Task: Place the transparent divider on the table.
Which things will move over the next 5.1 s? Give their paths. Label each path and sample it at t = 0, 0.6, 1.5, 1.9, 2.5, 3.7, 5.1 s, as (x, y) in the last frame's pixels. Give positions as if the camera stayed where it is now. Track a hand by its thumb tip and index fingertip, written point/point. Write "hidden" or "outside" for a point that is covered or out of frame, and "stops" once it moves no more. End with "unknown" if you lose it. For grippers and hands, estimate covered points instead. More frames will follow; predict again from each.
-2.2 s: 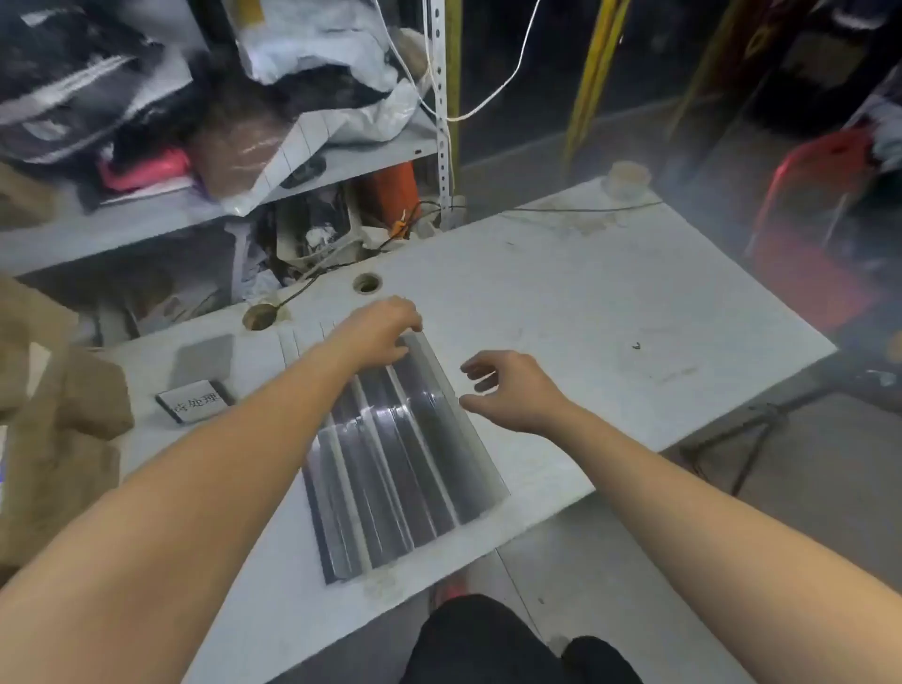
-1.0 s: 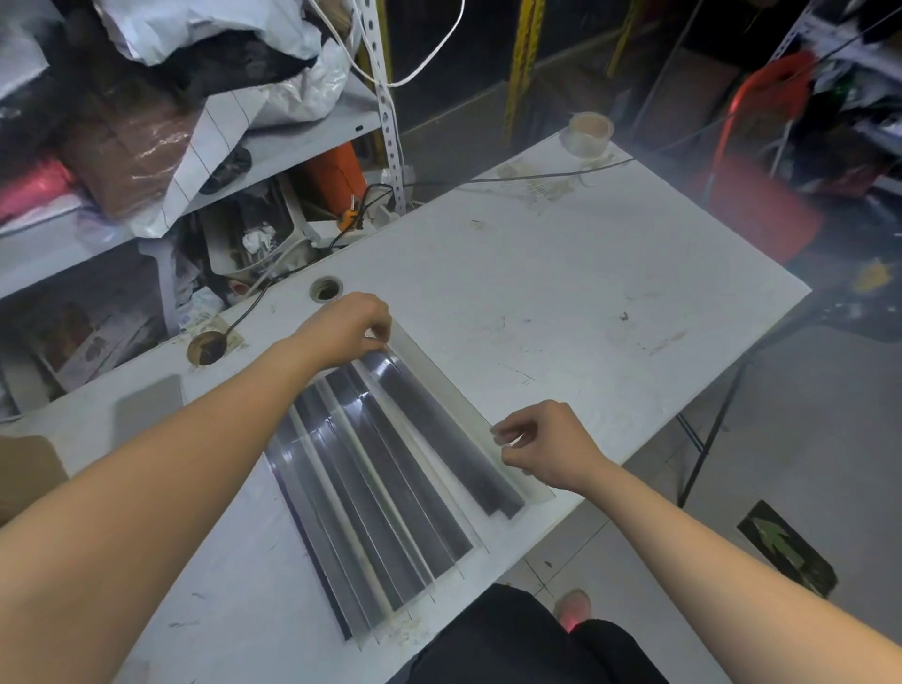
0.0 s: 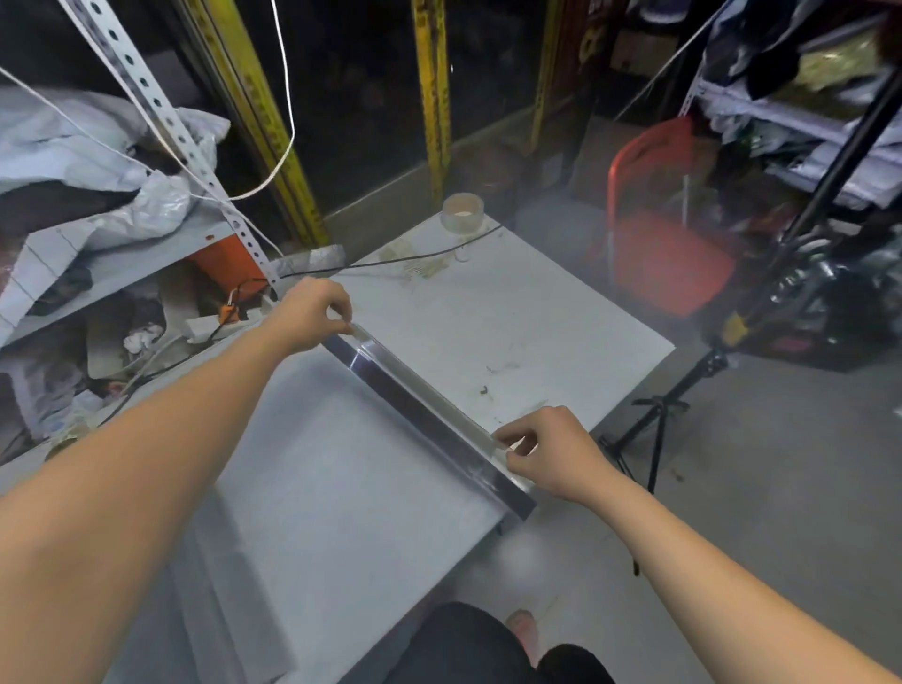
transparent divider with black base strip: (430, 416) (465, 357) (480, 324) stops
transparent divider with black base strip: (242, 578) (242, 578) (242, 578) (242, 578) (242, 578) (242, 578) (267, 549)
left hand: (354, 328)/(350, 322) (401, 282)/(395, 275) (431, 246)/(430, 241) (430, 246)/(430, 230) (366, 266)/(352, 239) (25, 617)/(17, 574) (165, 482)/(163, 479)
right hand: (517, 455)/(497, 465) (530, 386)/(510, 383) (550, 350)/(534, 347) (541, 346)/(533, 332) (514, 345)/(510, 315) (196, 582)/(191, 529) (310, 591)/(306, 573)

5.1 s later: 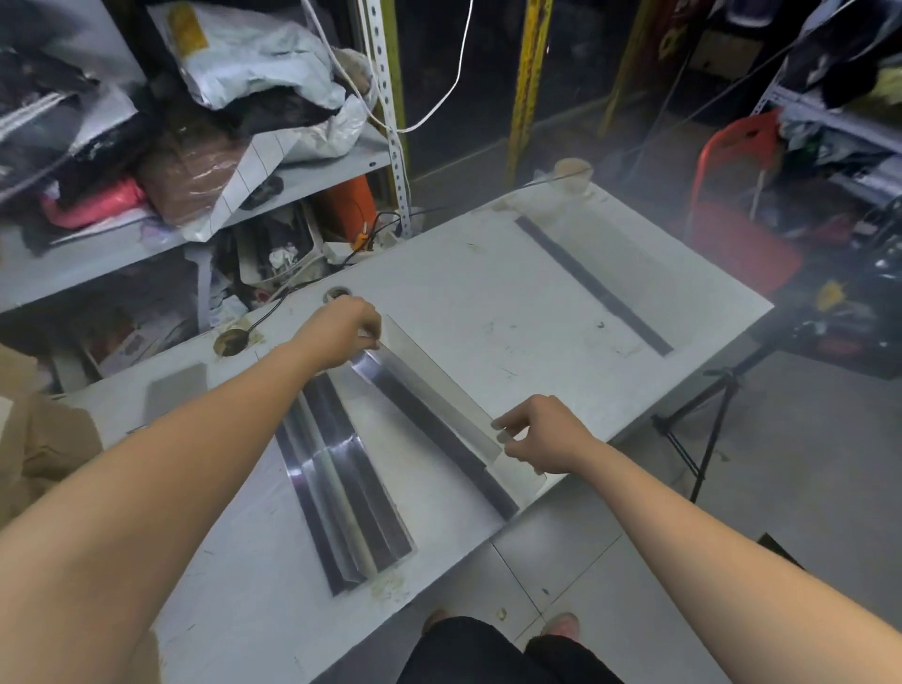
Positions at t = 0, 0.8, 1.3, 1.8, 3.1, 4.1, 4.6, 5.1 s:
transparent divider with black base strip: (437, 420) (538, 356) (537, 321) stops
transparent divider with black base strip: (352, 465) (352, 465) (352, 465) (352, 465) (352, 465) (352, 465) (362, 462) (380, 444)
left hand: (374, 346)/(374, 343) (490, 268)/(489, 264) (491, 241)/(490, 237) (494, 239)/(493, 234) (437, 286)/(416, 263) (290, 417)/(282, 387) (304, 385)/(315, 386) (323, 357)/(324, 355)
right hand: (508, 435)/(495, 426) (633, 385)/(609, 372) (611, 351)/(588, 343) (620, 350)/(612, 347) (574, 332)/(551, 296) (390, 449)/(374, 412) (364, 465)/(362, 435) (410, 453)/(401, 440)

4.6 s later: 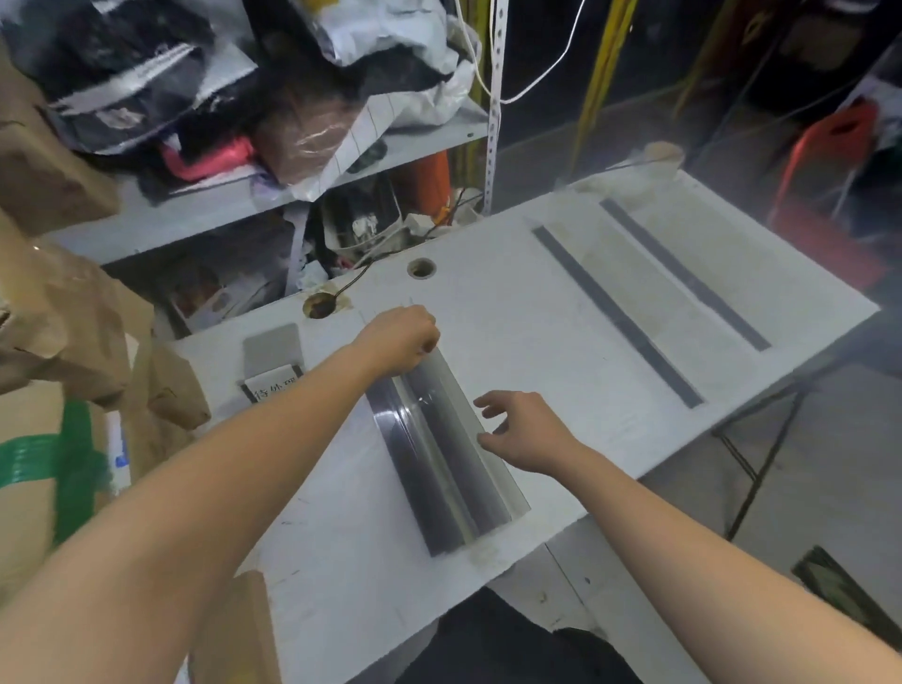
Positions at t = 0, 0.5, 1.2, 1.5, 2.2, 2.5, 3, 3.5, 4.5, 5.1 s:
transparent divider with black base strip: (462, 430) (482, 415) (549, 388) (538, 383) (529, 373) (530, 373) (529, 373) (533, 354) stops
left hand: (414, 349)/(423, 352) (431, 323)/(433, 321) (504, 276)/(504, 268) (493, 280)/(493, 271) (490, 266)/(490, 257) (491, 265)/(492, 253) (483, 271)/(484, 231) (410, 337)/(390, 309) (333, 385)/(344, 365) (357, 349)/(360, 351)
right hand: (482, 432)/(474, 403) (526, 423)/(513, 411) (640, 424)/(616, 405) (620, 413)/(594, 397) (608, 398)/(588, 378) (612, 394)/(592, 376) (606, 399)/(598, 370) (584, 399)/(562, 362) (432, 447)/(430, 410) (453, 461)/(440, 445)

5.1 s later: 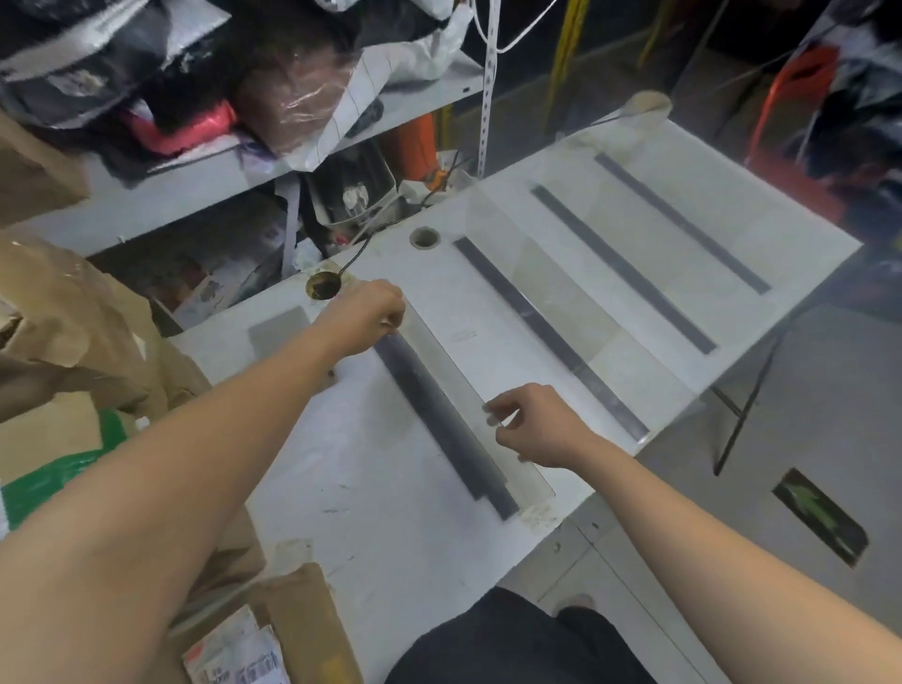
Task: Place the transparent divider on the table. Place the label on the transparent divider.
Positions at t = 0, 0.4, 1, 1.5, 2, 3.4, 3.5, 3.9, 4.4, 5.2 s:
transparent divider with black base strip: (448, 412) (448, 399) (454, 395) stops
label holder reading 待处理: (307, 377) (307, 377) (307, 377) (307, 377) (307, 377) (296, 376) (295, 371) (302, 328) (309, 307) (320, 306)
label holder reading 异常件: hidden hidden hidden hidden hidden hidden hidden (301, 369) (274, 374) (243, 318)
left hand: (385, 327)/(389, 328) (378, 291)/(376, 287) (391, 283)/(388, 275) (354, 296)/(370, 263) (293, 388)/(278, 355) (269, 393)/(254, 371) (268, 389)/(250, 366) (290, 376)/(282, 364) (260, 381)/(258, 367) (238, 324)/(234, 311)
right hand: (506, 429)/(487, 414) (519, 435)/(496, 424) (524, 429)/(502, 412) (509, 421)/(501, 406) (496, 401)/(491, 372) (314, 355)/(299, 357) (311, 352)/(300, 354) (315, 310)/(305, 311) (324, 290)/(310, 292) (333, 287)/(318, 287)

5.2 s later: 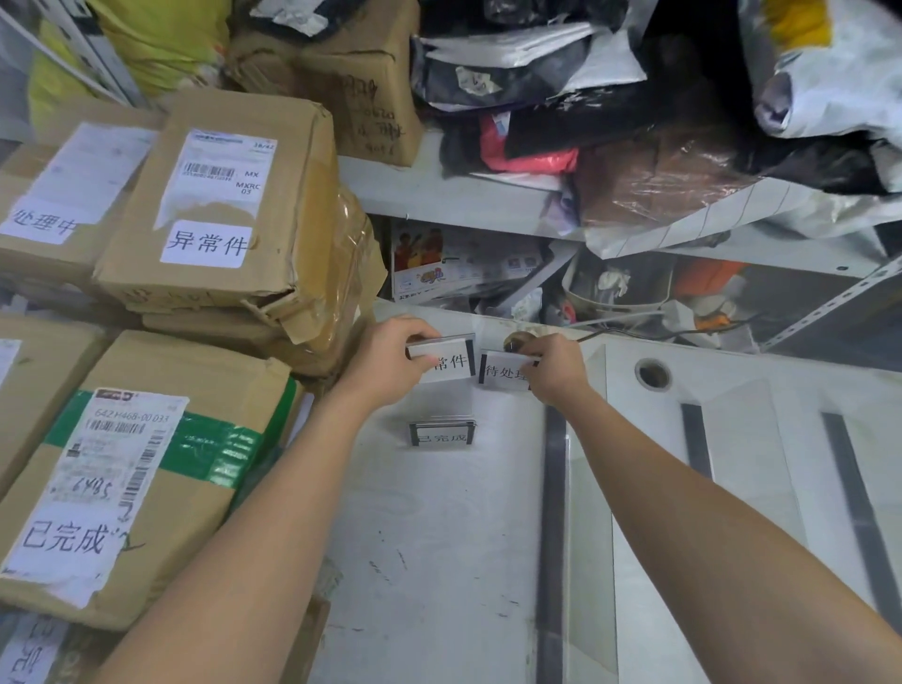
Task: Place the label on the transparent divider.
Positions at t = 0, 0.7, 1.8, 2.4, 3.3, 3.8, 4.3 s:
label holder reading 异常件: (443, 360) (449, 355) outside outside outside stops
left hand: (434, 356)/(439, 342) (443, 351)/(449, 333) outside outside outside outside outside
right hand: (533, 368)/(519, 354) (536, 346)/(545, 322) outside outside outside outside outside

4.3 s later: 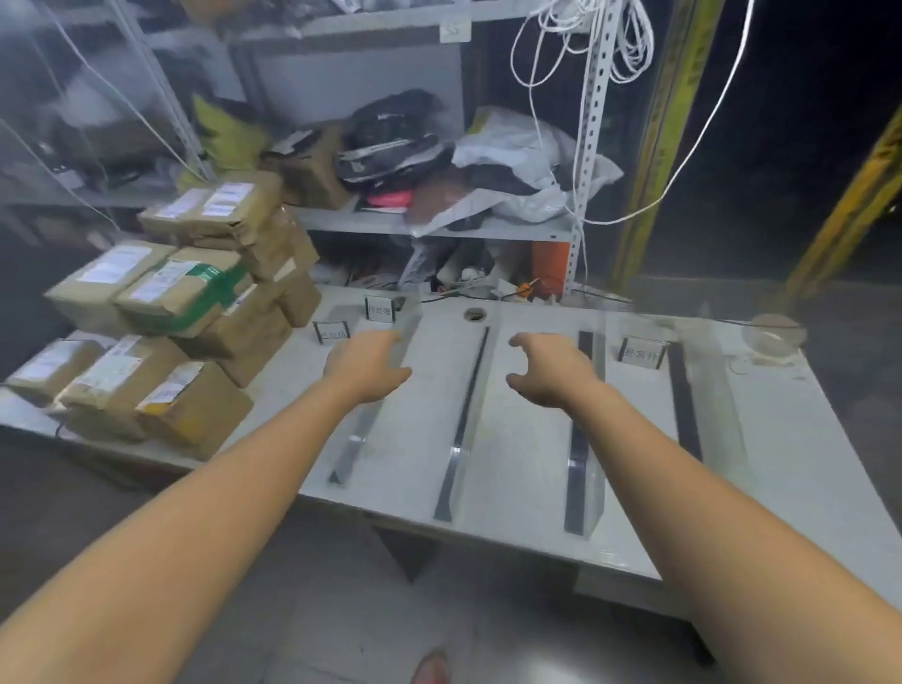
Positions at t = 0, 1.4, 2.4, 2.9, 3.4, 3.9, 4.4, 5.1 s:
label holder reading 已完成: (333, 333) (333, 333) (304, 320) (369, 319) (503, 335) (533, 320) (534, 328) (537, 333)
label holder reading 处理中: hidden hidden (293, 303) (312, 296) (398, 305) (447, 303) (459, 311) (463, 319)
left hand: (410, 367)/(398, 338) (289, 327)/(292, 318) (277, 299)/(283, 297) (307, 293)/(308, 284) (391, 298)/(394, 291) (441, 300)/(444, 294) (452, 311)/(456, 306) (449, 312)/(455, 313)
right hand: (510, 371)/(511, 336) (342, 326)/(347, 311) (304, 305)/(307, 300) (375, 309)/(374, 308) (521, 331)/(516, 330) (550, 313)/(551, 310) (546, 325)/(546, 322) (549, 331)/(551, 325)

